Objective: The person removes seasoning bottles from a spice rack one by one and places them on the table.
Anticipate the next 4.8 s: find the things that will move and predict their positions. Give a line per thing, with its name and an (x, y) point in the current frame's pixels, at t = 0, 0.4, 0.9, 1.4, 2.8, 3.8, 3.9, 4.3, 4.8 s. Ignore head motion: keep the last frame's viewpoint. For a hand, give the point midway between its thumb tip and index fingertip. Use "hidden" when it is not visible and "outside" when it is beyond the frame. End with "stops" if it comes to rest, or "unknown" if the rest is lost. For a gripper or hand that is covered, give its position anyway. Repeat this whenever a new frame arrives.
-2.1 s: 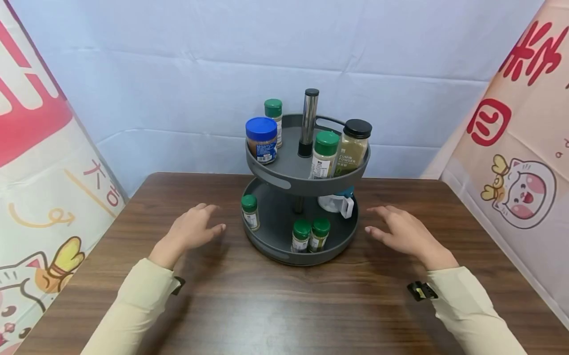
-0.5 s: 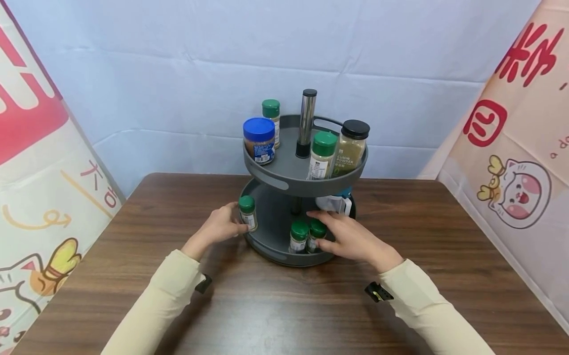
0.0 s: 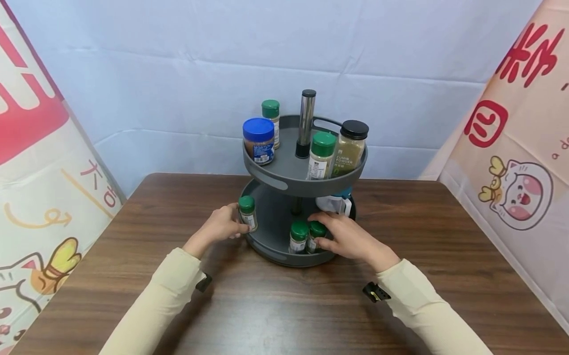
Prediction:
green-capped spice bottle with yellowish powder: (316, 236) (315, 236) (317, 234) (321, 226) (367, 216) (394, 223) stops
right hand: (318, 231) (318, 231) (320, 229) (326, 217) (374, 207) (402, 215) stops

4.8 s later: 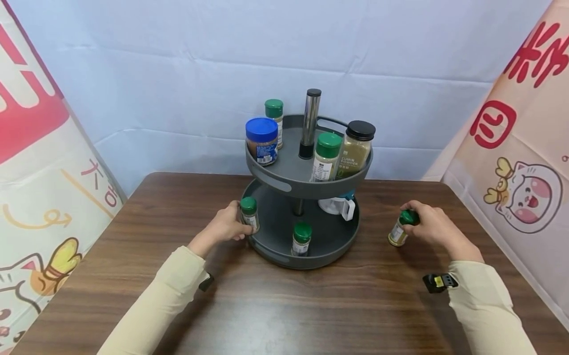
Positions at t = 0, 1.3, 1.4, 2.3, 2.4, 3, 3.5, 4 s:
right hand: (407, 218) (405, 213) (405, 213) (374, 221) (370, 223) (342, 232) (321, 236) (304, 235)

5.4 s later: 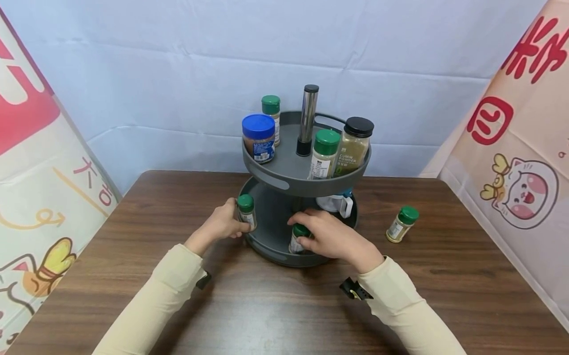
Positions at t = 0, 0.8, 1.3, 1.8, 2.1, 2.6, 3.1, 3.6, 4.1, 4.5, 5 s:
green-capped spice bottle with white label: (299, 238) (302, 235) (321, 232) (337, 230) (347, 228) (366, 229) (381, 237) (397, 241) (413, 243) (425, 241) (426, 240)
right hand: (300, 232) (304, 228) (324, 224) (342, 222) (351, 219) (371, 222) (386, 228) (403, 233) (420, 234) (432, 230) (433, 230)

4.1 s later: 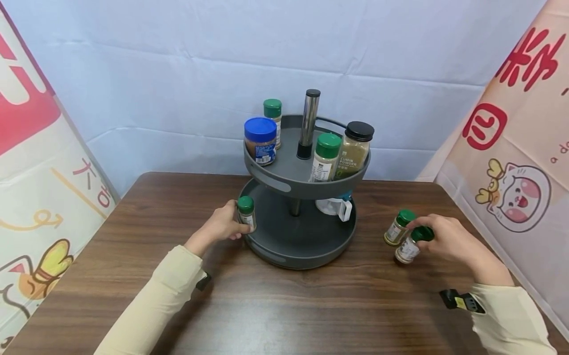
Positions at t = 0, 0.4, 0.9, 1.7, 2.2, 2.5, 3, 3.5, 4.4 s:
green-capped spice bottle with white label: (413, 245) (424, 242) stops
right hand: (418, 236) (429, 233) (430, 233) (430, 228) (428, 222) (425, 223) (402, 221) (383, 219) (359, 212)

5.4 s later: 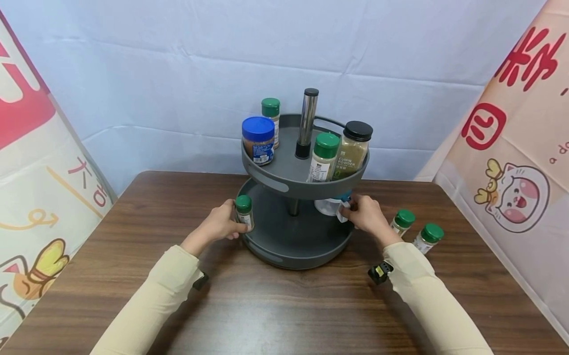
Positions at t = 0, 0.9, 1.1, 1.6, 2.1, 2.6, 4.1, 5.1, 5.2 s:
clear seasoning jar with teal lid and handle: (333, 205) (332, 206) (332, 206) (331, 205) (336, 199) (340, 199) (401, 185) (432, 194) (435, 194)
right hand: (351, 210) (352, 209) (349, 208) (351, 206) (356, 200) (360, 201) (423, 203) (455, 214) (457, 215)

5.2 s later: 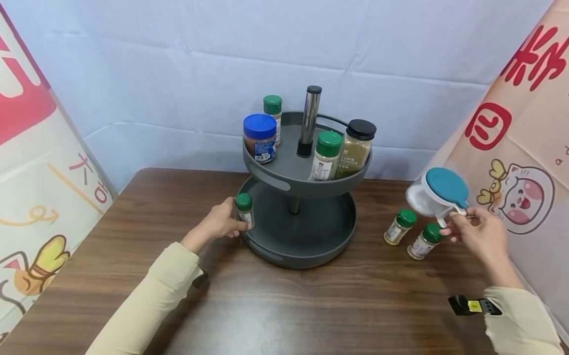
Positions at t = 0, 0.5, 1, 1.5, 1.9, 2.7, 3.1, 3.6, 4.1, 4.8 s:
clear seasoning jar with teal lid and handle: (437, 194) (445, 204) (447, 218) (447, 229) (442, 229) stops
left hand: (250, 212) (250, 212) (250, 212) (250, 212) (250, 211) (251, 212) (250, 212) (251, 216) (243, 212) (233, 215)
right hand: (460, 216) (466, 225) (465, 239) (466, 250) (461, 251) (460, 250) (467, 249) (468, 252) (473, 248) (443, 240)

